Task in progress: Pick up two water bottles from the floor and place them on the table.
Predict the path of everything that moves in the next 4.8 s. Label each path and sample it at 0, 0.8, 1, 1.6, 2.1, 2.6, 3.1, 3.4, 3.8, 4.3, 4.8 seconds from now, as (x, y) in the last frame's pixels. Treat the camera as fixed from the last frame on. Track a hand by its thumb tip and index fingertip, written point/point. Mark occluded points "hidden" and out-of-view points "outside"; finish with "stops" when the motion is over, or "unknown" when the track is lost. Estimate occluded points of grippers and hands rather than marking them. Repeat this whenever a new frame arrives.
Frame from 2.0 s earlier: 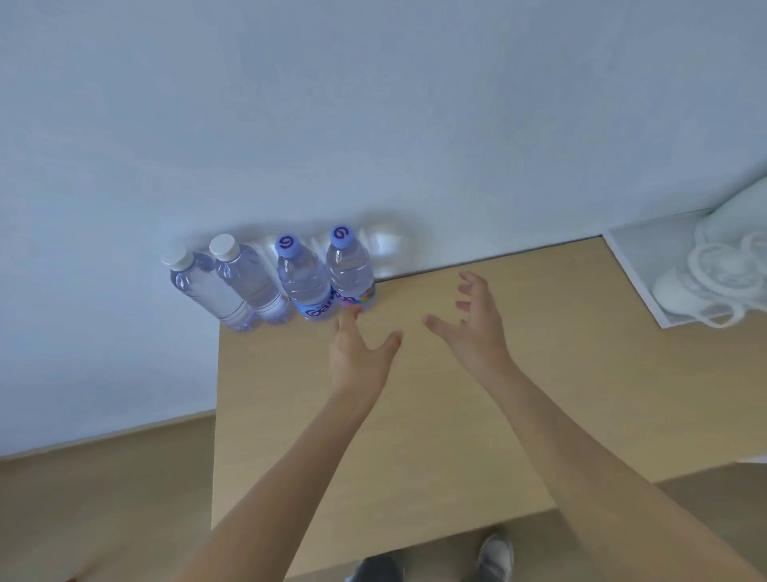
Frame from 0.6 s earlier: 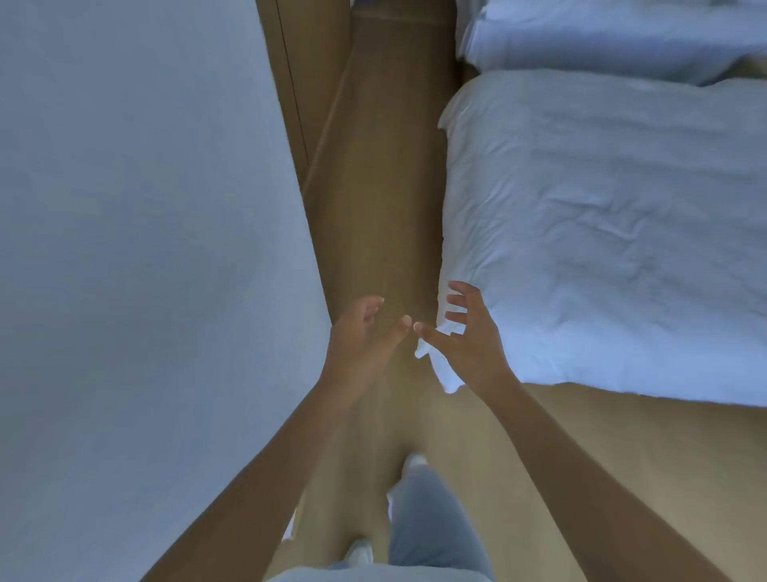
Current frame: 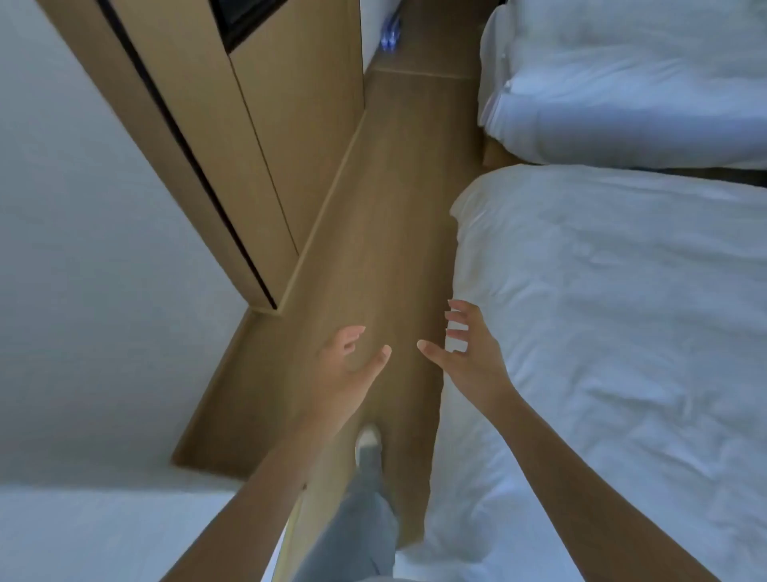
left hand: (389, 343)/(368, 322) (437, 51)/(428, 53) (444, 20)/(436, 22) outside outside outside outside outside outside outside outside
right hand: (416, 339)/(445, 299) (452, 59)/(467, 52) (457, 28)/(470, 21) outside outside outside outside outside outside outside outside

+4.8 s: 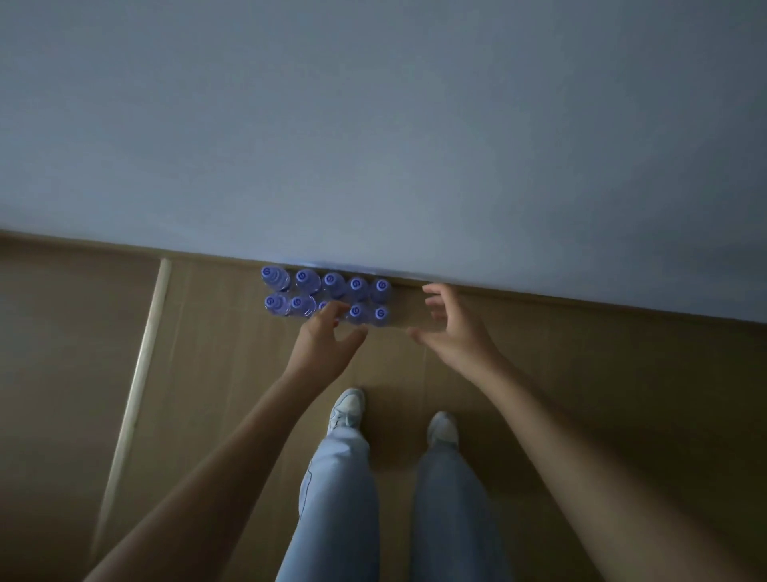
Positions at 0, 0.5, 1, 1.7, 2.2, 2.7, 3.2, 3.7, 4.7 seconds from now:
small water bottle with blue cap: (356, 314) (356, 314) (356, 312) (356, 330) (124, 424) hidden hidden hidden hidden
small water bottle with blue cap: (381, 316) (381, 316) (381, 316) (389, 317) (178, 373) hidden hidden hidden hidden
left hand: (363, 327)/(350, 310) (369, 321)/(360, 307) (368, 316)/(357, 303) (367, 334)/(351, 318) (108, 465)/(43, 423) unknown
right hand: (409, 331)/(422, 290) (390, 322)/(393, 295) (381, 330)/(377, 303) (383, 338)/(381, 309) (152, 440)/(133, 351) unknown

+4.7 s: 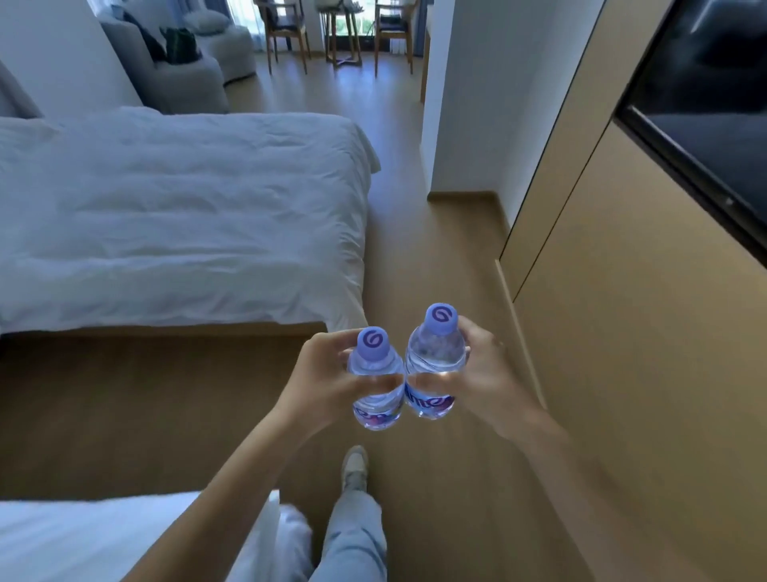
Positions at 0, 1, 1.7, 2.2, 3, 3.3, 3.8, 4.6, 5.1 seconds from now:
small water bottle with blue cap: (376, 379) (395, 74) (383, 27) (380, 3) outside outside outside outside outside
small water bottle with blue cap: (435, 361) (418, 59) (398, 17) outside outside outside outside outside outside
left hand: (401, 379)/(393, 355) (406, 53)/(403, 49) (391, 13)/(389, 4) outside outside outside outside outside outside
right hand: (411, 378)/(422, 339) (409, 63)/(413, 55) (392, 20)/(396, 14) outside outside outside outside outside outside

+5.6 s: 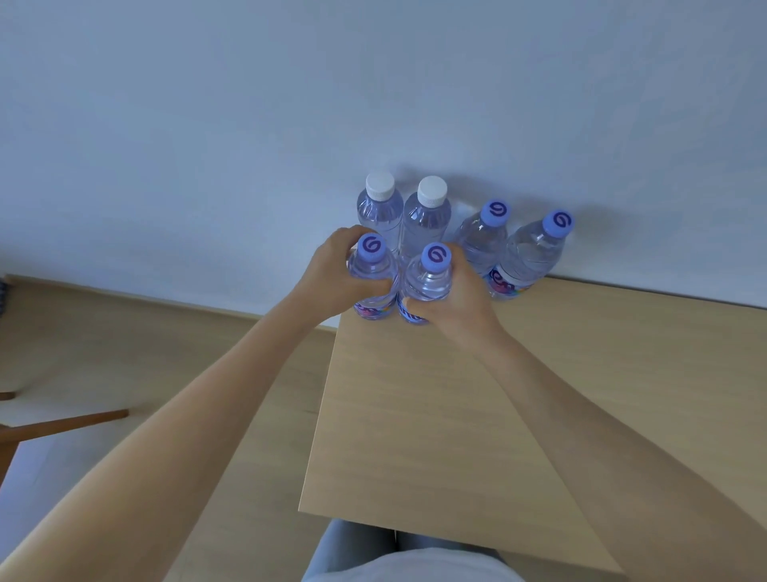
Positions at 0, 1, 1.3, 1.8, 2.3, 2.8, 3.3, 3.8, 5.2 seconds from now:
left hand: (384, 282)/(380, 247) (564, 467)/(536, 395) outside outside unknown
right hand: (410, 301)/(424, 264) (579, 470)/(657, 423) outside outside unknown

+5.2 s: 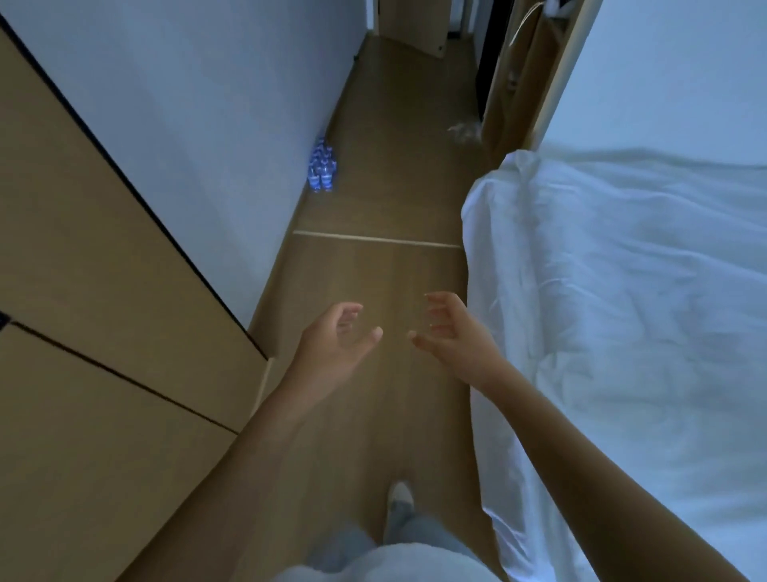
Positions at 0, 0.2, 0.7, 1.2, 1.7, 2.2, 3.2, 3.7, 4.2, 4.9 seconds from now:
small water bottle with blue cap: hidden hidden hidden hidden hidden hidden (326, 131) (328, 155) (328, 159) (326, 90)
small water bottle with blue cap: hidden hidden hidden hidden hidden (329, 120) (329, 120) (330, 146) (331, 148) (326, 82)
left hand: (380, 329)/(367, 307) (381, 227)/(370, 212) (379, 85)/(372, 79) (391, 30)/(383, 28) (362, 6)/(355, 7) (335, 13)/(327, 16) (329, 129)/(323, 133) (330, 152)/(321, 155) (331, 157)/(322, 158) (331, 89)/(315, 89)
right hand: (405, 330)/(425, 294) (404, 223)/(420, 200) (396, 99)/(408, 91) (404, 40)/(407, 33) (375, 13)/(375, 9) (342, 9)/(336, 8) (332, 126)/(323, 127) (335, 155)/(325, 157) (337, 159)/(328, 158) (331, 97)/(320, 93)

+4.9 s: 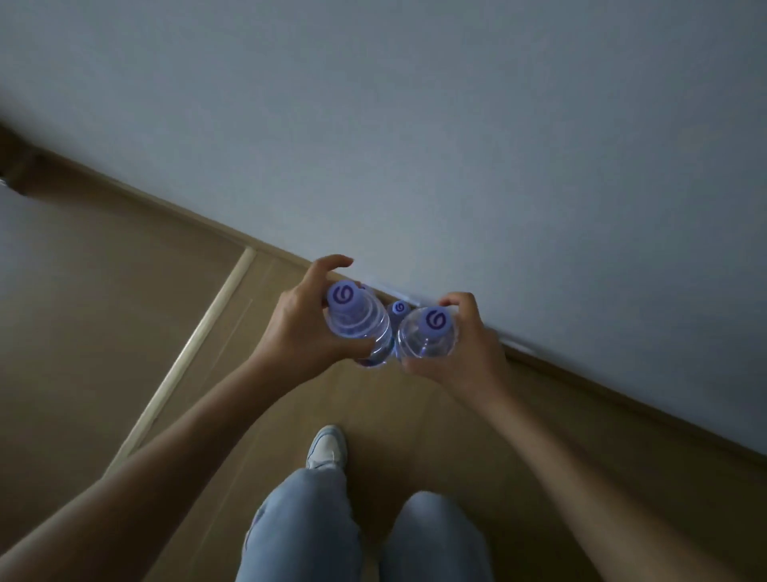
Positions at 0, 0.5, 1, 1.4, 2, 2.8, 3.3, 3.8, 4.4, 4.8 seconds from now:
small water bottle with blue cap: (357, 322) hidden hidden hidden hidden hidden hidden hidden hidden outside
small water bottle with blue cap: (428, 334) hidden hidden hidden hidden hidden hidden hidden hidden outside

